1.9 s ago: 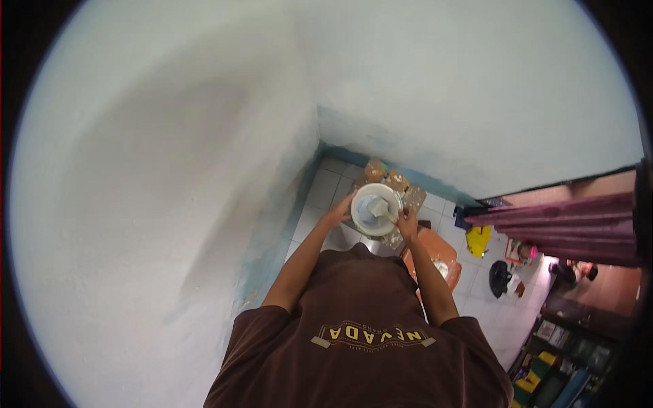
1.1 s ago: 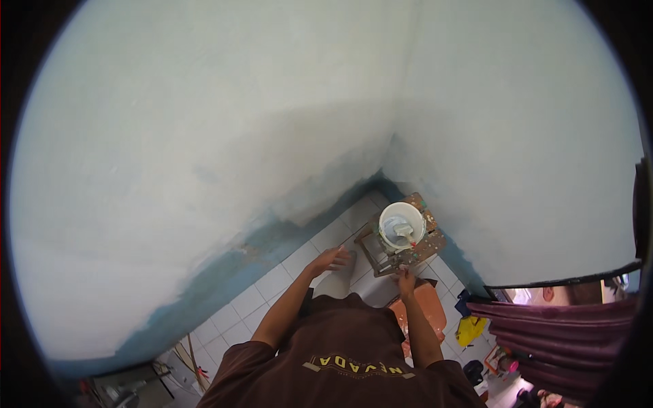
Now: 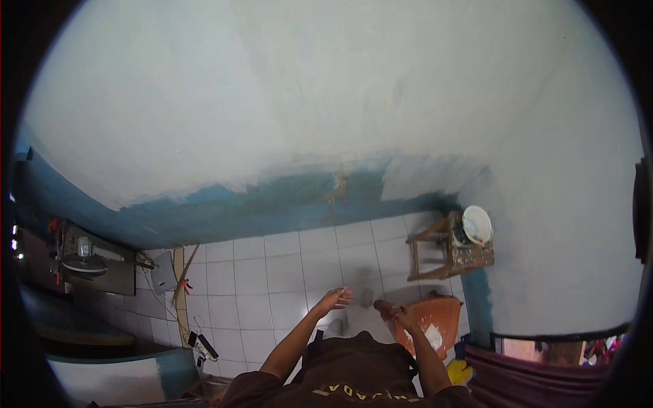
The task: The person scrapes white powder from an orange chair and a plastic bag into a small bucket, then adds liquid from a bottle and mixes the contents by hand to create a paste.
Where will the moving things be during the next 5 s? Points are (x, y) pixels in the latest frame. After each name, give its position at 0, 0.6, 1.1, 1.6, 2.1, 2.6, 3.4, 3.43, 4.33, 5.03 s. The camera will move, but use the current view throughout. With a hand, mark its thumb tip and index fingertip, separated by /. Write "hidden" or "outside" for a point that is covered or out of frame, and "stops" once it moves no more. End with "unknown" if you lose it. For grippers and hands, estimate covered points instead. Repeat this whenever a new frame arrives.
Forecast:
clear plastic bag of white material: (433, 338) (433, 338) (433, 338) (433, 338) (432, 339) (432, 338) (443, 341) (444, 342) (469, 347) (447, 317)
left hand: (344, 286)/(351, 292) (354, 321)/(358, 327) (402, 345)/(398, 349) (413, 367)/(410, 368) (418, 368)/(417, 369) (417, 367)/(415, 367) (429, 358)/(430, 355) (431, 353)/(431, 351) (452, 336)/(456, 341) (433, 303)/(453, 305)
right hand: (396, 306)/(392, 307) (400, 357)/(398, 357) (416, 375)/(413, 376) (439, 365)/(436, 366) (439, 343)/(438, 338) (435, 340)/(434, 337) (446, 349)/(447, 348) (448, 349)/(449, 348) (488, 351)/(488, 349) (472, 317)/(472, 315)

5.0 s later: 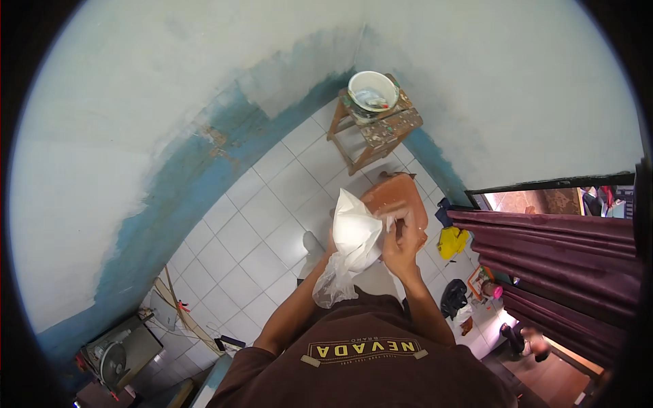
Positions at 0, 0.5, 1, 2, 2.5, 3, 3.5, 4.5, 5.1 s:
clear plastic bag of white material: (354, 233) (308, 210) (323, 137) (335, 127) (340, 129) (340, 129) (340, 128) (344, 117) (341, 123)
left hand: (339, 215)/(367, 205) (279, 178)/(323, 171) (309, 103)/(337, 113) (336, 95)/(337, 108) (337, 98)/(338, 110) (336, 101)/(336, 112) (334, 104)/(334, 112) (339, 94)/(333, 100) (336, 99)/(332, 105)
right hand: (390, 218)/(386, 217) (336, 162)/(334, 169) (362, 90)/(355, 98) (360, 107)/(353, 111) (359, 107)/(349, 113) (358, 105)/(347, 110) (356, 103)/(343, 110) (361, 92)/(350, 100) (356, 95)/(345, 107)

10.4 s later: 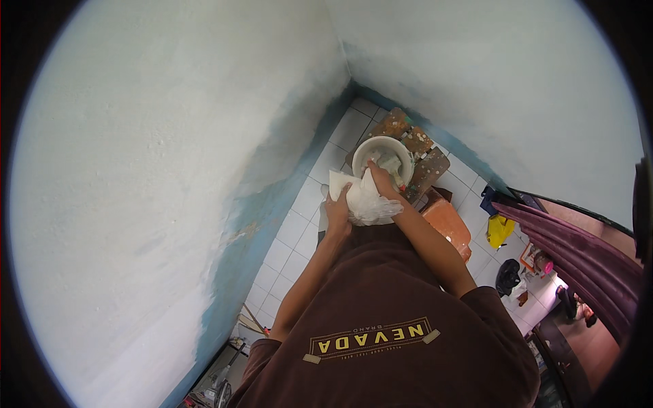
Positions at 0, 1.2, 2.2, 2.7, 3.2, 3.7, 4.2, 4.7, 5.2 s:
clear plastic bag of white material: (362, 197) (362, 193) (364, 194) (361, 195) (362, 195) (361, 200) (361, 208) stops
left hand: (349, 185)/(345, 183) (349, 183)/(346, 180) (351, 183)/(348, 180) (348, 185)/(345, 182) (348, 185)/(345, 182) (347, 190)/(344, 188) (349, 196)/(346, 195) stops
right hand: (367, 158)/(362, 173) (366, 155)/(360, 167) (369, 154)/(365, 169) (366, 156)/(362, 169) (367, 157)/(362, 171) (365, 161)/(361, 177) (366, 168)/(361, 183) (368, 171)/(363, 186) (369, 173)/(365, 188)

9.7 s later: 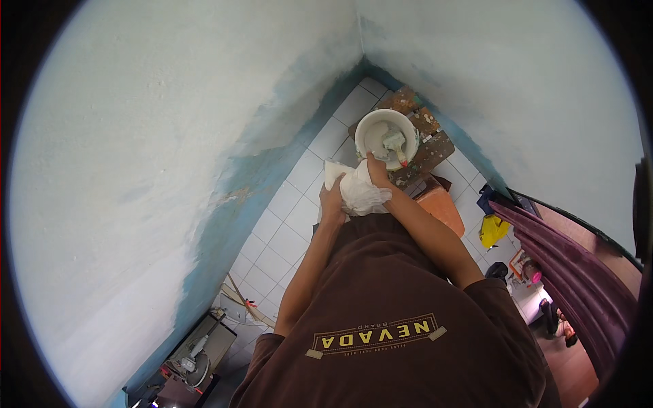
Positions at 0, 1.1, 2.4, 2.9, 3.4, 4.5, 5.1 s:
right hand: (367, 149)/(359, 162) (364, 149)/(353, 161) (375, 154)/(366, 164) (376, 154)/(365, 167) (377, 155)/(365, 167) (380, 150)/(370, 164) (385, 149)/(375, 163)

